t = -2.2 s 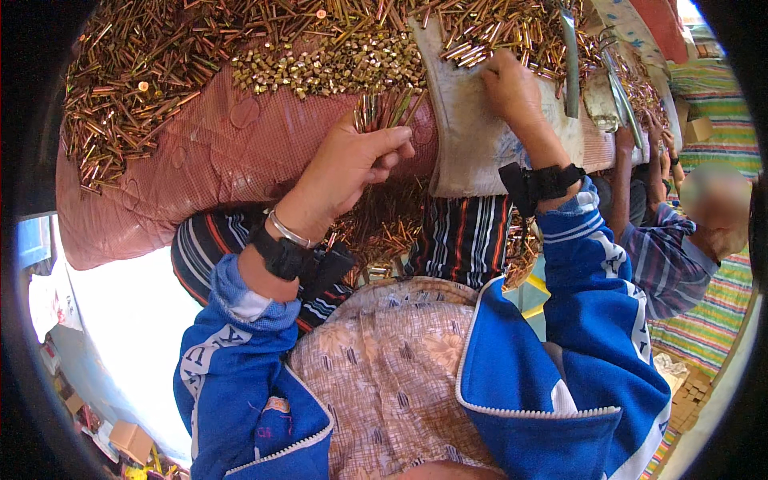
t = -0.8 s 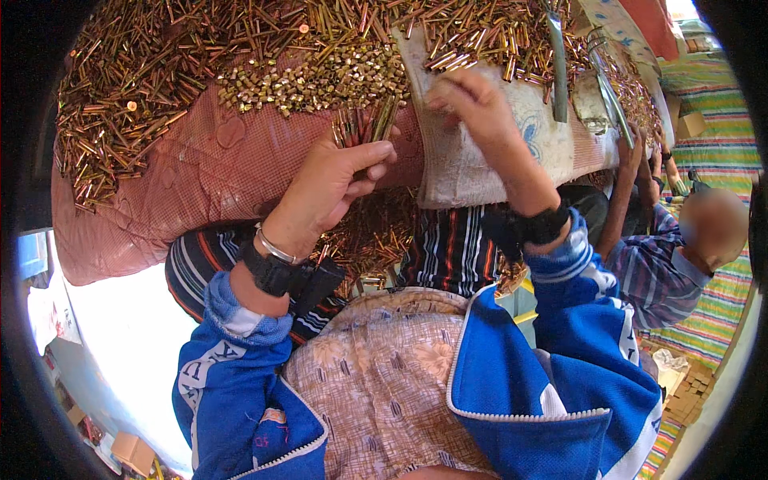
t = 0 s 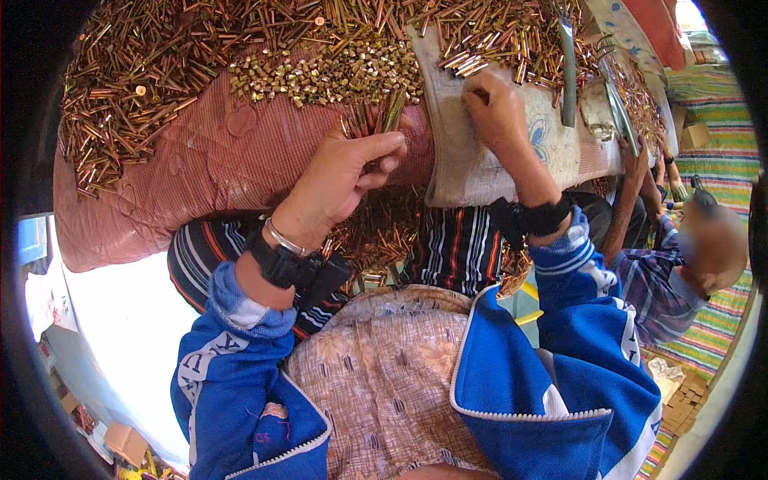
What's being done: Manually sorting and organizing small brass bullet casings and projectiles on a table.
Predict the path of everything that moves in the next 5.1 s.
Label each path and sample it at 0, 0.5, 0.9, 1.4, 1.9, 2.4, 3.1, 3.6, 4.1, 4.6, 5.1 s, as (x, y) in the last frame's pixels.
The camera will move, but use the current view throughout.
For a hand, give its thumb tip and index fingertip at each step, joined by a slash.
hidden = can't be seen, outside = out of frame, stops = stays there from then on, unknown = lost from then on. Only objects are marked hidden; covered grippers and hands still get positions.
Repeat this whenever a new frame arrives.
slim brass casing: hidden hidden hidden hidden hidden (430, 103) (408, 118) hidden hidden hidden hidden
right hand: (474, 92)/(474, 81) (453, 115)/(458, 111) (414, 158)/(411, 155) (481, 79)/(474, 62) (481, 79)/(475, 64) (465, 74)/(458, 76) (418, 116)/(409, 114) (468, 53)/(464, 47) (462, 59)/(441, 46) (459, 24)/(463, 20) (448, 40)/(455, 33)

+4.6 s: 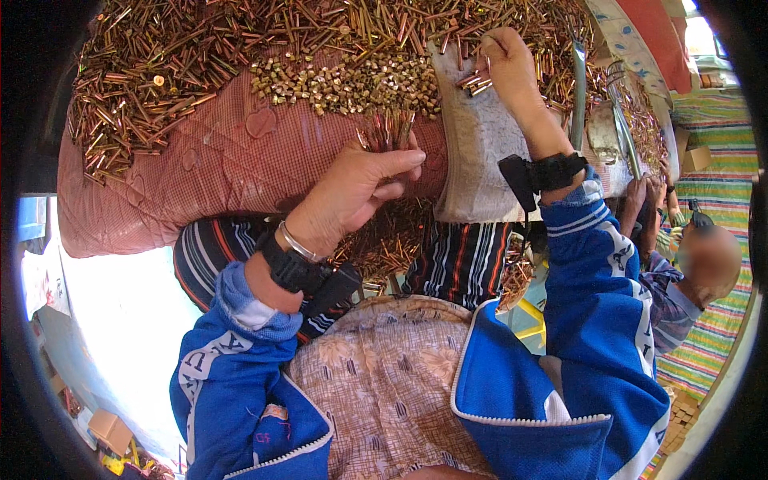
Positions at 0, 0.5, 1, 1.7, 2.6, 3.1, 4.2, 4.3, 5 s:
bunch of brass casings: (385, 132) (388, 131) (381, 123) (414, 178) (410, 222) (402, 200) (393, 130) stops
slim brass casing: hidden hidden (427, 153) (443, 183) (451, 213) (430, 202) hidden hidden hidden
left hand: (417, 154)/(418, 146) (419, 151)/(419, 148) (413, 139)/(406, 135) (434, 212)/(436, 201) (432, 250)/(430, 237) (425, 221)/(428, 210) (419, 150)/(419, 147) stops
right hand: (479, 43)/(482, 40) (466, 57)/(472, 51) (432, 172)/(433, 166) (460, 167)/(453, 160) (469, 190)/(463, 186) (431, 199)/(432, 202) (476, 94)/(477, 82) (470, 94)/(473, 83) (395, 44)/(408, 32)

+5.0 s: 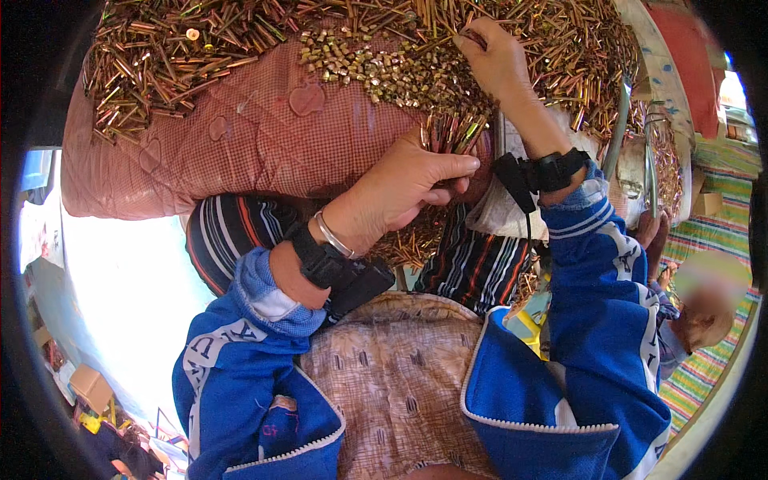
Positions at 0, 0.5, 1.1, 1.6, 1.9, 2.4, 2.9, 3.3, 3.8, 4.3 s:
bunch of brass casings: (451, 134) (441, 124) (443, 128) (449, 139) (450, 146) (455, 151) stops
slim brass casing: (473, 40) (499, 145) (518, 139) (486, 141) (486, 150) (486, 157) stops
left hand: (477, 164)/(473, 152) (470, 151)/(474, 150) (466, 156)/(466, 161) (473, 168)/(470, 170) (471, 181)/(468, 170) (471, 188)/(467, 174) (469, 183)/(467, 173) (468, 181)/(466, 172) (470, 183)/(469, 174) (475, 182)/(469, 182)
right hand: (455, 40)/(470, 30) (486, 146)/(493, 137) (510, 150)/(503, 145) (533, 106)/(530, 116) (533, 111)/(526, 110) (536, 126)/(526, 119) (516, 162)/(508, 153) (522, 168)/(517, 156) (511, 151)/(503, 144) (521, 154)/(511, 140)

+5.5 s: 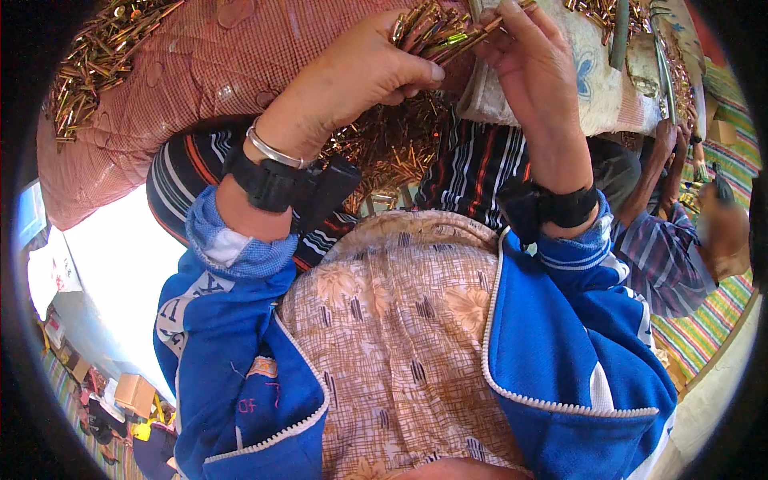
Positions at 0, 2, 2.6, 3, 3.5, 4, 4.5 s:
bunch of brass casings: (426, 34) (406, 22) (395, 63) (405, 135) (427, 154) (424, 158) (415, 150)
left hand: (449, 75)/(448, 61) (435, 52)/(430, 48) (426, 95)/(425, 91) (432, 164)/(429, 145) (452, 188)/(445, 170) (446, 191)/(436, 168) (439, 186)/(429, 168)
right hand: (521, 2)/outside (465, 4)/outside (482, 59)/(467, 45) (488, 116)/(476, 102) (493, 139)/(481, 122) (477, 143)/(473, 136) (479, 139)/(470, 135)

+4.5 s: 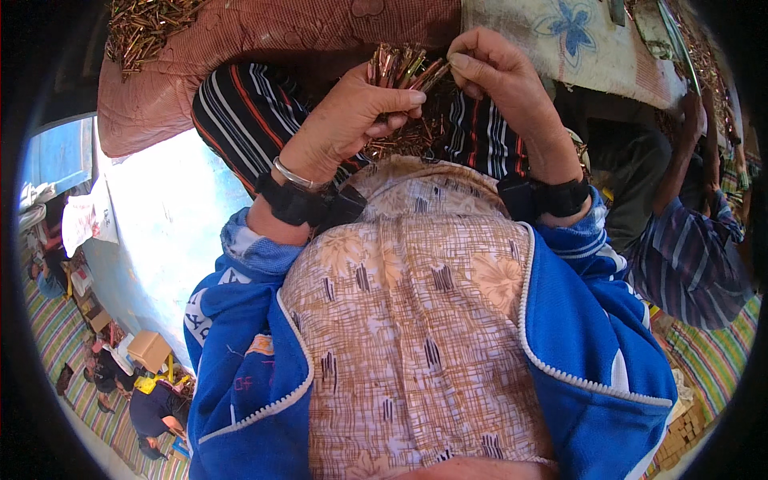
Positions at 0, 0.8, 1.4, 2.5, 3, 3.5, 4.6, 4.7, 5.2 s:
bunch of brass casings: (400, 70) (385, 71) (378, 73) (379, 73) (377, 70) (380, 71) (379, 74) (377, 78) (353, 66)
left hand: (422, 100)/(416, 90) (403, 96)/(402, 93) (397, 97)/(393, 93) (396, 97)/(395, 87) (396, 93)/(393, 87) (397, 91)/(393, 90) (394, 96)/(392, 84) (393, 98)/(391, 85) (376, 80)/(372, 72)
right hand: (456, 60)/(451, 60) (437, 63)/(431, 61) (419, 65)/(424, 69) (413, 61)/(423, 70) (416, 57)/(422, 70) (417, 57)/(417, 62) (409, 63)/(419, 74) (411, 65)/(423, 76) (418, 29)/(431, 28)

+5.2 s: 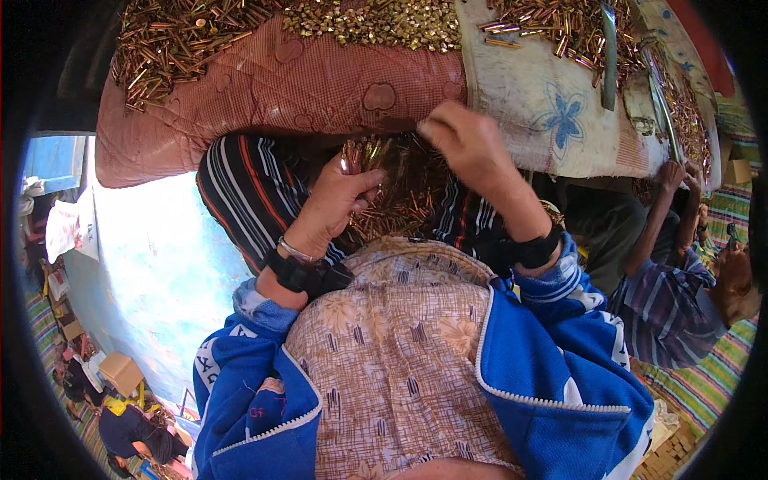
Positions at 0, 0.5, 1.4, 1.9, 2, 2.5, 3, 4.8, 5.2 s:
bunch of brass casings: (364, 156) (373, 152) (372, 152) (373, 153) (374, 154) (374, 155) (377, 157) (387, 162) (384, 166)
left hand: (384, 174)/(381, 163) (393, 173)/(387, 162) (394, 174)/(391, 162) (394, 175)/(391, 164) (395, 176)/(393, 164) (396, 178)/(392, 166) (398, 179)/(396, 167) (404, 185)/(402, 168) (401, 188)/(397, 168)
right hand: (429, 130)/(441, 129) (451, 56)/(451, 46) (429, 134)/(420, 127) (435, 136)/(422, 129) (435, 138)/(422, 130) (431, 143)/(425, 137) (426, 149)/(421, 140) (422, 149)/(436, 157) (413, 159)/(430, 167)

